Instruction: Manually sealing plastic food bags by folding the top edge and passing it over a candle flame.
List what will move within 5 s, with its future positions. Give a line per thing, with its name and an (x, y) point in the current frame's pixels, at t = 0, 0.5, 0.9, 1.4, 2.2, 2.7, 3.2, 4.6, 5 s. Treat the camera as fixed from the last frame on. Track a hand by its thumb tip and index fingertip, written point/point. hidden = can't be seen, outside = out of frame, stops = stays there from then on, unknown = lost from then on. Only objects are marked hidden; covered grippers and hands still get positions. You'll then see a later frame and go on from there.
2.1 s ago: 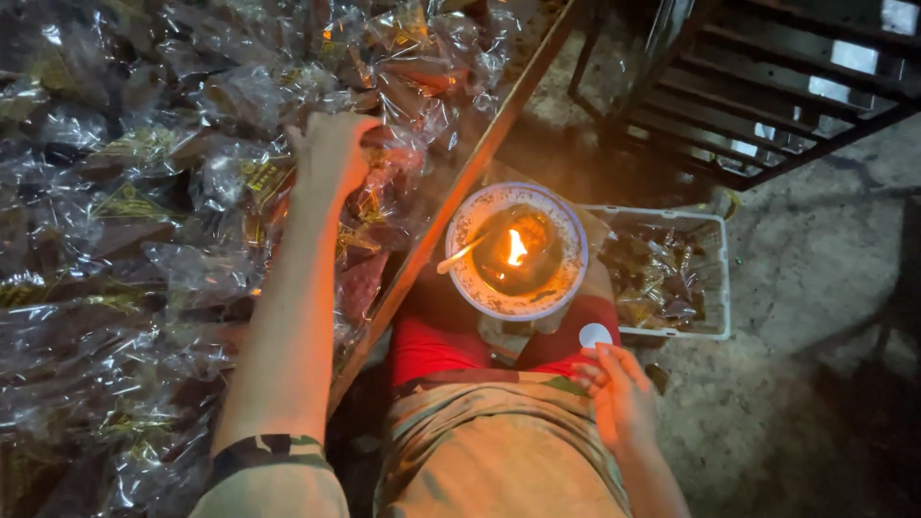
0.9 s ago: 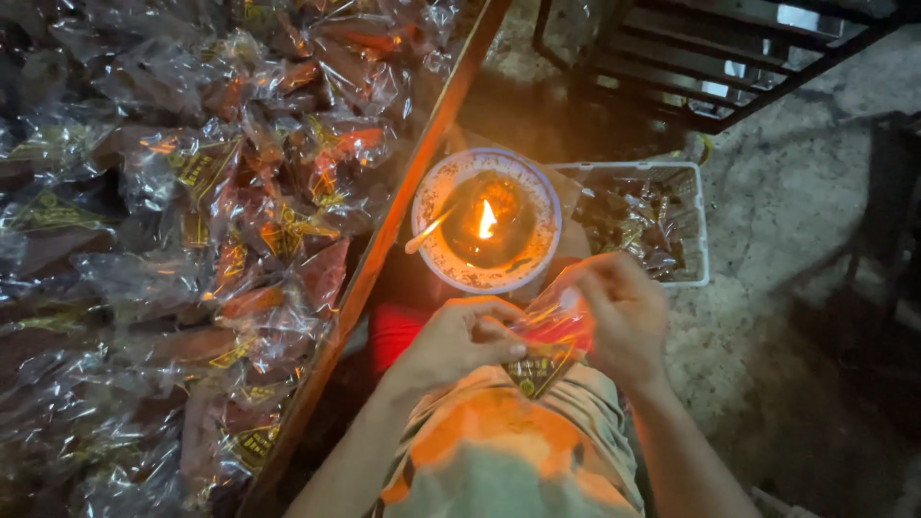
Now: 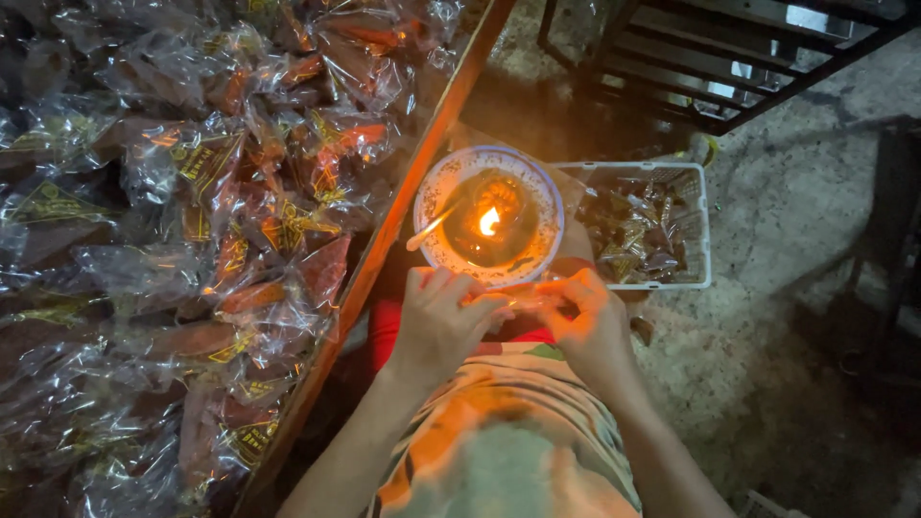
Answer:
clear triangular food bag with yellow label: (515, 305) (507, 303) (493, 306) (492, 268) (521, 307) (513, 333) hidden hidden hidden
clear triangular food bag with yellow label: (354, 140) (354, 140) (354, 140) (354, 140) (354, 140) (354, 140) (346, 138) (521, 323) (535, 379)
left hand: (511, 306)/(502, 301) (480, 284)/(471, 298) (474, 283)/(469, 283) (511, 269)/(511, 292) (530, 309)/(523, 318) (497, 345)/(534, 291) (356, 164)/(374, 111) (516, 319)/(508, 328) (539, 398)/(537, 375)
right hand: (535, 307)/(539, 294) (542, 299)/(551, 275) (535, 299)/(550, 311) (619, 280)/(626, 270) (524, 291)/(530, 288) (504, 316)/(507, 310) (644, 321)/(636, 292) (567, 320)/(532, 272) (534, 356)/(549, 372)

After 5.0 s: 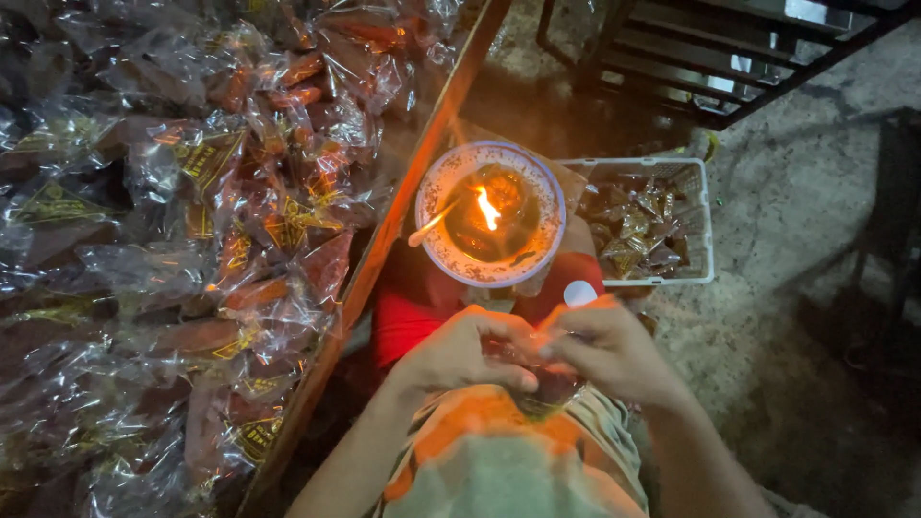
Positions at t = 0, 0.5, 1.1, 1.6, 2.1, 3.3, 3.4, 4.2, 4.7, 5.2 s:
clear triangular food bag with yellow label: (535, 368) (542, 327) (572, 316) (552, 348) (537, 318) (511, 288) (493, 257) (522, 288) (532, 345) hidden
clear triangular food bag with yellow label: (325, 168) (325, 168) (325, 168) (325, 168) (325, 168) (325, 168) (325, 168) (325, 168) (325, 168) (302, 165)
left hand: (540, 387)/(538, 365) (529, 321)/(528, 324) (481, 294)/(497, 275) (545, 363)/(542, 353) (518, 322)/(515, 290) (530, 293)/(520, 286) (501, 264)/(502, 283) (536, 286)/(523, 297) (529, 370)/(553, 292) (346, 175)/(324, 154)
right hand: (534, 346)/(549, 361) (541, 306)/(560, 315) (598, 328)/(597, 336) (562, 324)/(577, 339) (591, 280)/(607, 280) (557, 284)/(582, 279) (599, 272)/(620, 266) (523, 279)/(533, 273) (527, 321)/(528, 314) (647, 285)/(634, 295)

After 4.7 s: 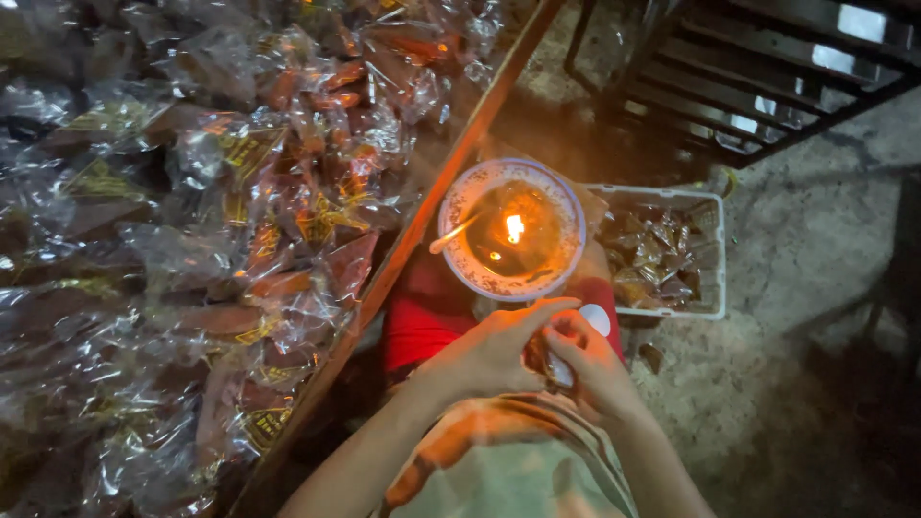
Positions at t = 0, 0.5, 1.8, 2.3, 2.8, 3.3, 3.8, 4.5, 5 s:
clear triangular food bag with yellow label: (354, 176) (342, 162) (529, 286) (537, 284) (546, 279) (524, 278) (531, 343) (512, 302) (506, 309)
left hand: (546, 380)/(576, 305) (381, 176)/(363, 153) (508, 273)/(519, 278) (534, 281)/(531, 281) (526, 290)/(514, 302) (532, 281)/(533, 281) (529, 314)/(527, 330) (531, 326)/(527, 294) (518, 302)/(513, 285)
right hand: (545, 333)/(545, 326) (664, 311)/(651, 319) (522, 302)/(547, 265) (531, 303)/(546, 270) (525, 304)/(544, 265) (491, 326)/(523, 299) (540, 313)/(543, 324) (550, 310)/(535, 318) (496, 338)/(521, 312)

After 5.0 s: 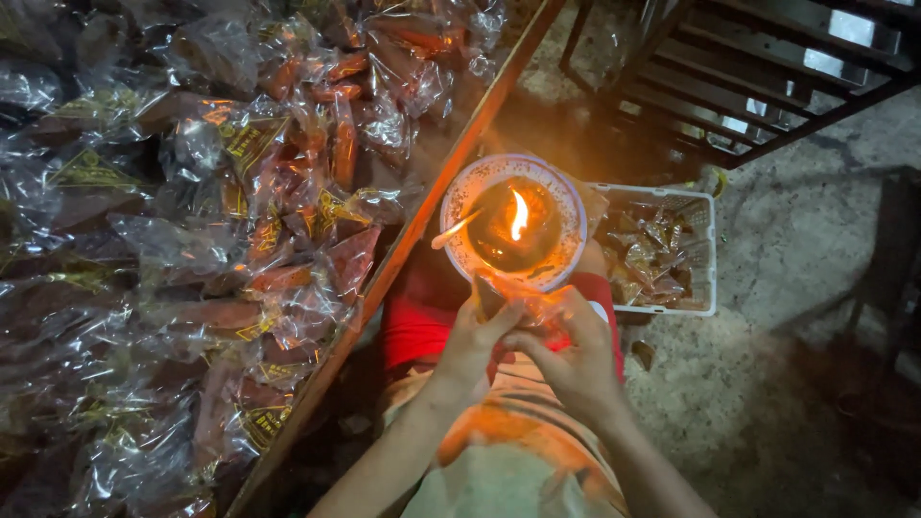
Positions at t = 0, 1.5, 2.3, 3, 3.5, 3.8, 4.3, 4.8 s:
clear triangular food bag with yellow label: (515, 307) (549, 331) (522, 310) (515, 280) (526, 282) (541, 312) (568, 342) hidden
left hand: (525, 299)/(519, 283) (523, 337)/(534, 312) (504, 293)/(498, 297) (515, 284)/(512, 289) (533, 285)/(524, 293) (547, 334)/(549, 309) (539, 357)/(562, 295) (416, 147)/(385, 121)
right hand: (504, 336)/(529, 309) (563, 343)/(596, 289) (560, 307)/(572, 307) (619, 292)/(635, 313) (571, 291)/(572, 291) (543, 296)/(548, 309) (569, 326)/(559, 315) (651, 312)/(662, 305)

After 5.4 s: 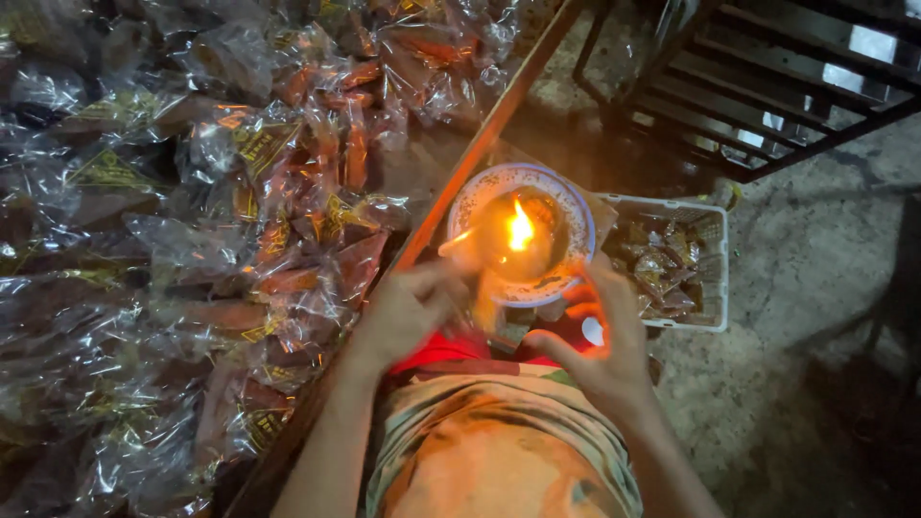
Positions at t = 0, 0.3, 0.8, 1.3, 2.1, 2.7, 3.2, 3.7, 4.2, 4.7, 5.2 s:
clear triangular food bag with yellow label: (486, 273) (517, 379) (540, 337) (548, 315) (522, 292) (530, 294) (542, 351) hidden hidden hidden hidden
clear triangular food bag with yellow label: (357, 214) (357, 214) (357, 214) (357, 214) (357, 214) (357, 214) (357, 214) (357, 214) (377, 211) (434, 231) (539, 297)
left hand: (462, 289)/(473, 290) (526, 341)/(524, 359) (518, 332)/(533, 328) (534, 330)/(535, 305) (543, 311)/(530, 307) (546, 293)/(527, 317) (535, 369)/(560, 318) (464, 234)/(462, 212) (384, 240)/(380, 202) (438, 242)/(440, 222) (533, 299)/(558, 299)
right hand: (530, 338)/(580, 262) (520, 372)/(526, 341) (572, 337)/(587, 341) (575, 323)/(582, 311) (592, 304)/(614, 325) (569, 304)/(577, 300) (532, 349)/(542, 346) (660, 316)/(658, 314) (606, 327)/(604, 321) (543, 352)/(557, 313) (547, 318)/(556, 298)

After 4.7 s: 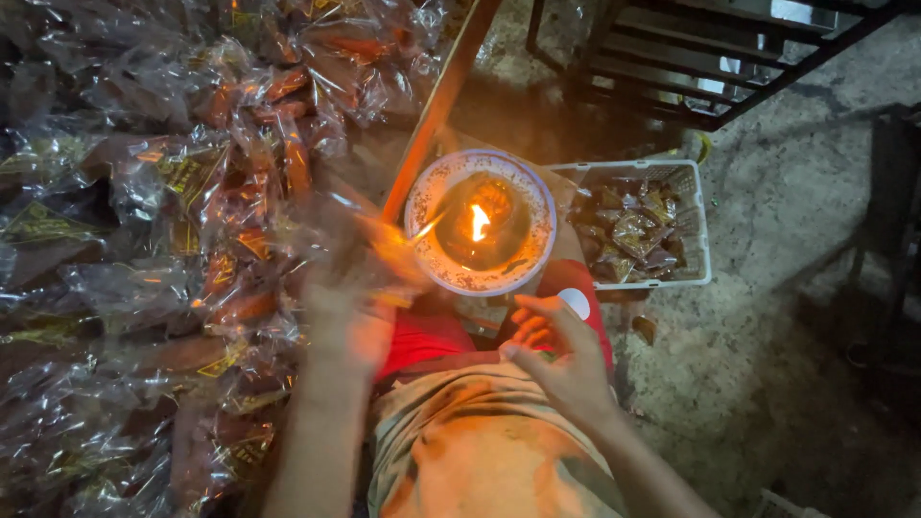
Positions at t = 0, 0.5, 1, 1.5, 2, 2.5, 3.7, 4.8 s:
clear triangular food bag with yellow label: (367, 242) (490, 291) (512, 343) (516, 332) (509, 318) (500, 313) (500, 290) hidden
clear triangular food bag with yellow label: (190, 170) (190, 170) (190, 170) (190, 170) (190, 170) (190, 170) (190, 170) (167, 173)
left hand: (368, 254)/(371, 232) (484, 294)/(514, 289) (476, 318)/(510, 295) (503, 300)/(497, 331) (479, 309)/(486, 301) (467, 303)/(480, 297) (511, 304)/(511, 297) (161, 170)/(159, 177)
right hand: (507, 345)/(517, 302) (502, 312)/(509, 290) (521, 324)/(531, 344) (528, 308)/(523, 307) (547, 331)/(557, 309) (535, 311)/(539, 312) (504, 286)/(507, 290) (581, 294)/(576, 289)

